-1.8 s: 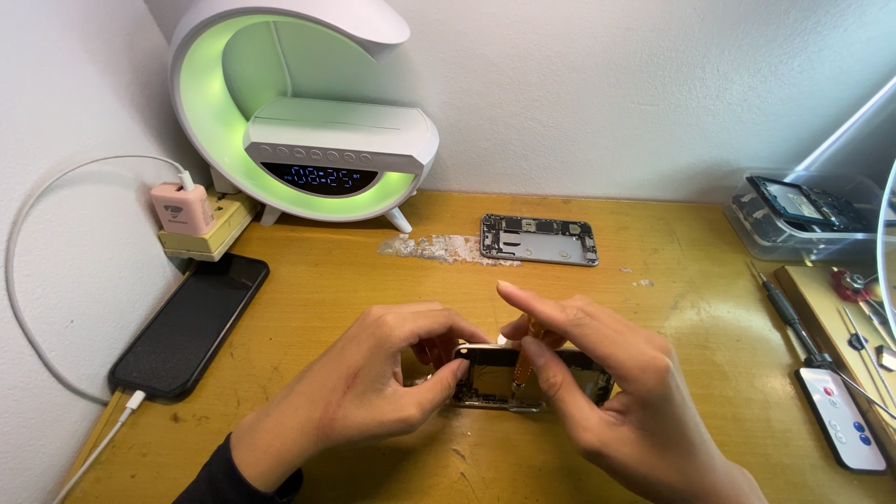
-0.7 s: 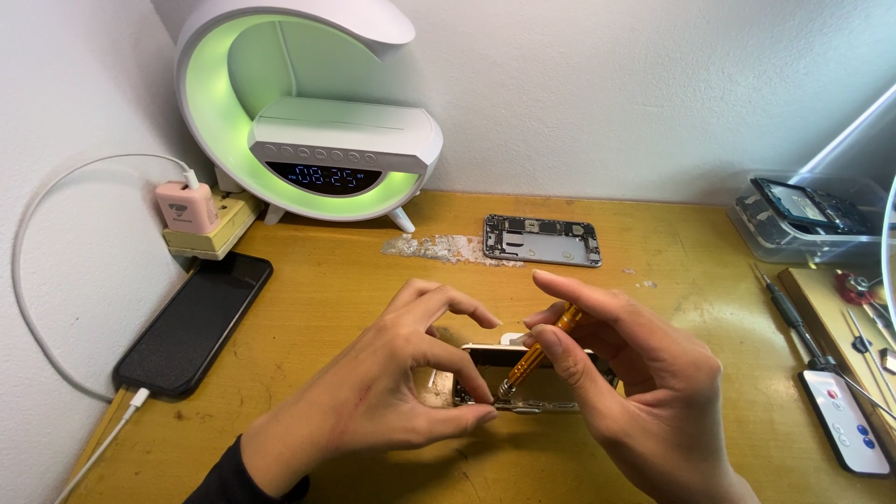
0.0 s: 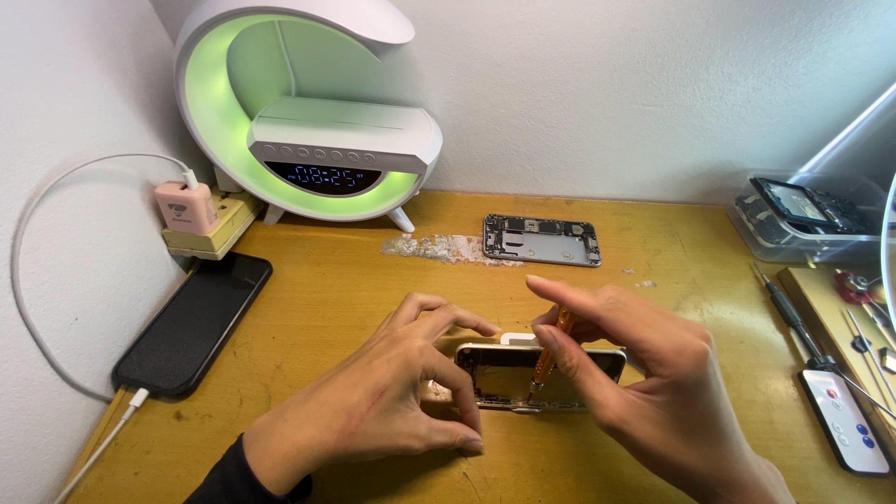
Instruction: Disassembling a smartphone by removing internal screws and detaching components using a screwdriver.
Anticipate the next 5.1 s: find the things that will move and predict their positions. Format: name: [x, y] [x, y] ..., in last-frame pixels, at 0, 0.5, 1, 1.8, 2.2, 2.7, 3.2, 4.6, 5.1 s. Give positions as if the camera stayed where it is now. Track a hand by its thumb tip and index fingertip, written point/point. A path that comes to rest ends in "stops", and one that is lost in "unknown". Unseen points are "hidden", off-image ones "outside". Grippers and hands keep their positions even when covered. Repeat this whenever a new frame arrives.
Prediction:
orange precision screwdriver: [549, 353] [557, 356] [556, 357] [559, 358] [559, 357] [560, 355] [558, 358] [562, 357] [573, 349]
left hand: [480, 452]/[474, 439] [492, 417]/[486, 397] [486, 358]/[487, 341] [481, 355]/[479, 353] stops
right hand: [541, 338]/[526, 285] [544, 339]/[525, 294] [540, 341]/[523, 294] [540, 341]/[536, 291] [543, 355]/[523, 292] [541, 356]/[525, 285] [538, 360]/[525, 295] [548, 350]/[530, 287] [556, 340]/[545, 278]

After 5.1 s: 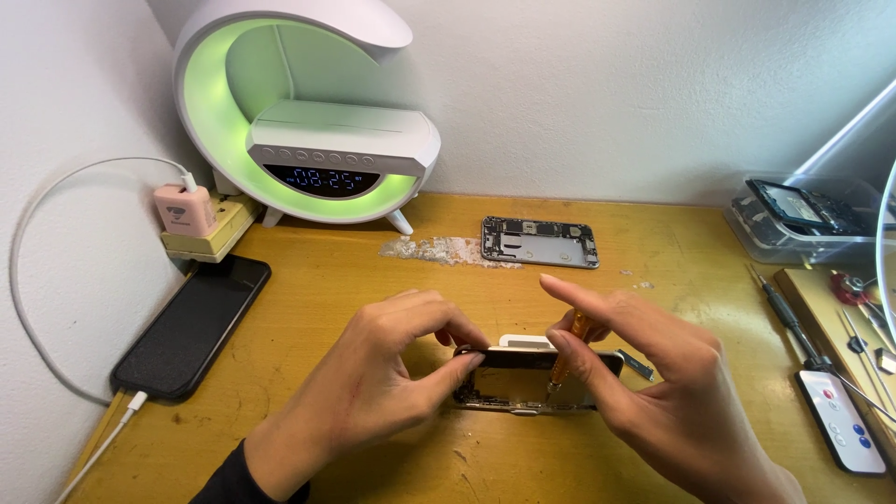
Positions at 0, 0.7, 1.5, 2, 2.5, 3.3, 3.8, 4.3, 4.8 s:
left hand: [476, 360]/[478, 355] [526, 435]/[503, 406] [528, 463]/[506, 447] [535, 475]/[509, 445] [527, 460]/[512, 435] [521, 449]/[517, 427] [518, 443]/[519, 430] stops
right hand: [553, 341]/[541, 280] [552, 352]/[550, 289] [562, 346]/[554, 287] [565, 344]/[556, 287] [562, 345]/[555, 286] [562, 346]/[555, 286] [555, 352]/[544, 292] [560, 349]/[543, 290] [565, 354]/[538, 286]

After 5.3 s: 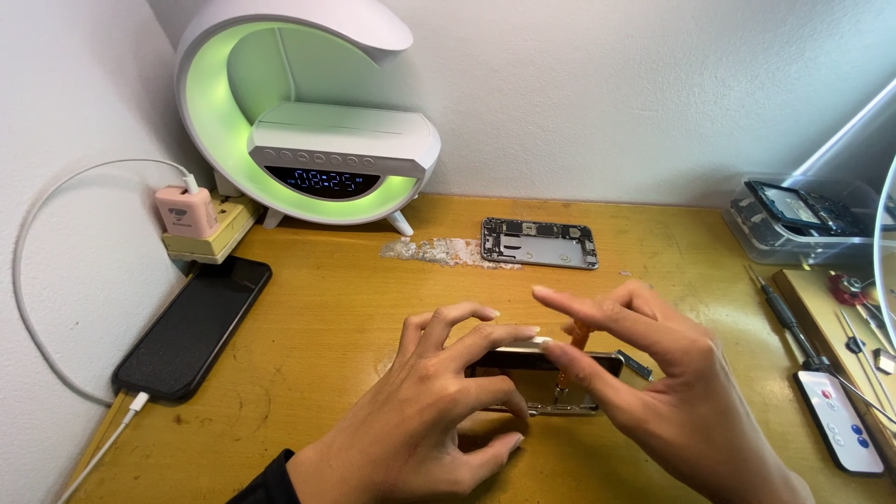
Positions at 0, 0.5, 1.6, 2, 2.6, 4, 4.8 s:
orange precision screwdriver: [573, 358] [571, 361] [578, 360] [566, 371] [601, 359] [599, 360] [590, 358]
left hand: [516, 439]/[519, 428] [515, 439]/[519, 428] [520, 446]/[519, 424] [535, 445]/[515, 430] [541, 461]/[527, 449] [537, 457]/[537, 422] [538, 445]/[532, 420]
right hand: [552, 357]/[538, 288] [550, 365]/[533, 298] [567, 351]/[554, 283] [553, 375]/[540, 305] [588, 353]/[575, 292] [578, 351]/[571, 282] [564, 368]/[550, 290]

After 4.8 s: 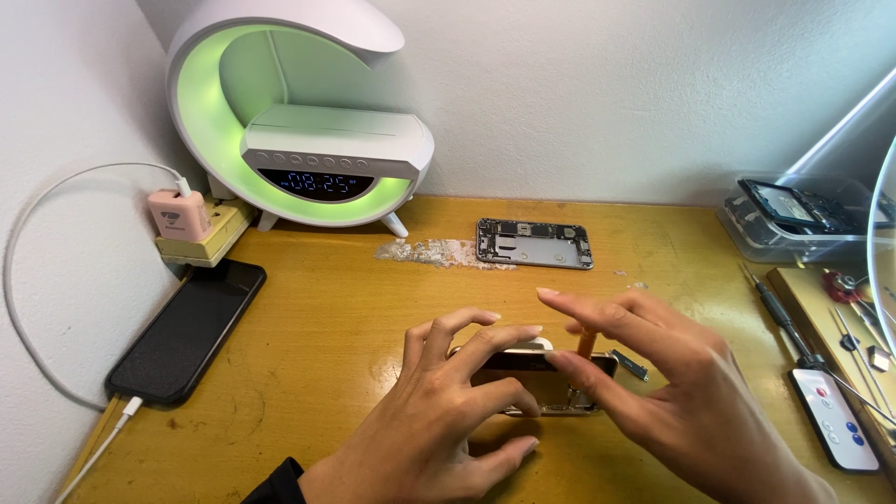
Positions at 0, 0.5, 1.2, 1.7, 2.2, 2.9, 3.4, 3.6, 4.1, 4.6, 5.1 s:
tiny silver metal bracket: hidden hidden hidden hidden hidden hidden hidden [555, 418] [559, 460] stops
left hand: [532, 446]/[525, 420] [524, 418]/[520, 402] [521, 420]/[519, 401] [522, 419]/[518, 402] [521, 419]/[519, 400] [522, 418]/[519, 401] [556, 439]/[530, 417] [550, 428]/[533, 422] [546, 461]/[530, 449] [532, 422]/[511, 402] [524, 414]/[508, 411]
right hand: [557, 368]/[542, 290] [566, 352]/[547, 292] [581, 353]/[556, 285] [577, 355]/[559, 289] [579, 352]/[563, 288] [584, 354]/[564, 282] [586, 363]/[573, 288] [586, 363]/[571, 286] [573, 367]/[560, 305] stops

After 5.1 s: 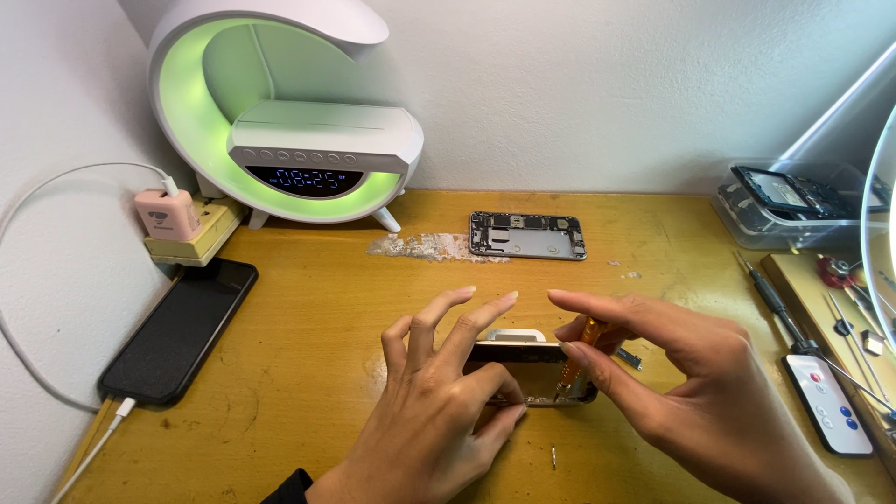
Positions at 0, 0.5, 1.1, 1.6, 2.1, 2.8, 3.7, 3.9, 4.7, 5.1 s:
orange precision screwdriver: [578, 356] [578, 356] [579, 356] [682, 302] [621, 315] [740, 274] [669, 327] [672, 336] [639, 357] [646, 356]
opened gold smartphone chassis: [525, 374] [525, 374] [525, 374] [523, 374] [495, 332] [477, 337] [521, 368] [526, 375] stops
white plastic phone holder: [515, 336] [515, 336] [515, 336] [515, 336] [515, 336] [653, 285] [690, 295] stops
small black rectangular phone component: [627, 358] [627, 358] [627, 358] [627, 358] [627, 358] [627, 358] [627, 358] [626, 355] [597, 370] [601, 386]
left hand: [518, 407]/[500, 404] [516, 406]/[502, 403] [513, 418]/[500, 420] [501, 368]/[491, 342] [450, 307]/[459, 312] [445, 307]/[448, 323] [503, 340]/[483, 339] [508, 348]/[489, 343] stops
right hand: [567, 360]/[551, 297] [566, 361]/[551, 297] [567, 363]/[551, 295] [686, 261]/[674, 215] [580, 354]/[569, 251] [668, 297]/[709, 196] [614, 361]/[624, 329] [616, 366]/[629, 361] [594, 378]/[568, 342] [599, 361]/[567, 333]

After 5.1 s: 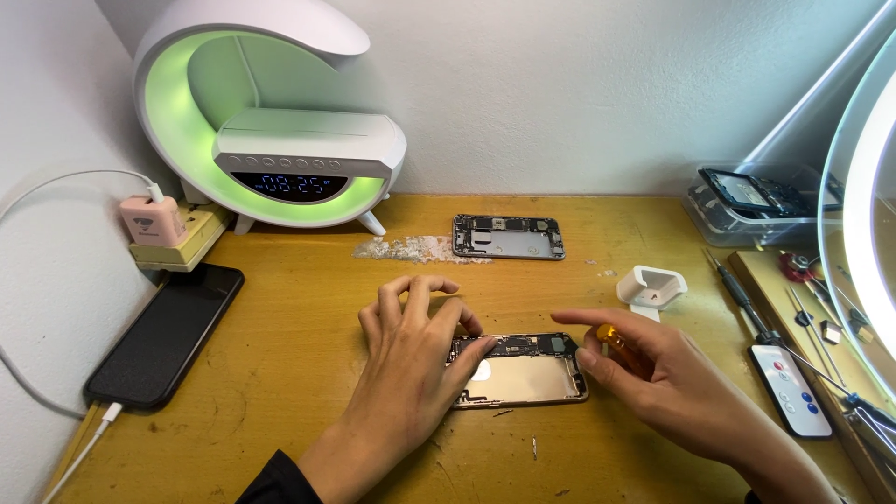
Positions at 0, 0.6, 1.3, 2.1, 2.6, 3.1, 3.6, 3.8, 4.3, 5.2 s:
orange precision screwdriver: [623, 349] [626, 353] [622, 363] [677, 298] [569, 280] [584, 282] [578, 302] [577, 304] [579, 305] [622, 309]
left hand: [493, 344]/[474, 339] [493, 346]/[473, 340] [494, 346]/[474, 340] [516, 359]/[494, 342] [524, 370]/[511, 352] [510, 360]/[502, 343] [519, 365]/[510, 349] [518, 362]/[510, 349] [517, 361]/[507, 351] [558, 414]/[571, 372]
right hand: [579, 355]/[549, 330] [575, 368]/[557, 363] [579, 370]/[547, 350] [686, 273]/[643, 284] [544, 295]/[576, 222] [558, 292]/[594, 230] [555, 305]/[592, 245] [552, 309]/[588, 247] [553, 307]/[588, 246] [595, 319]/[632, 259]

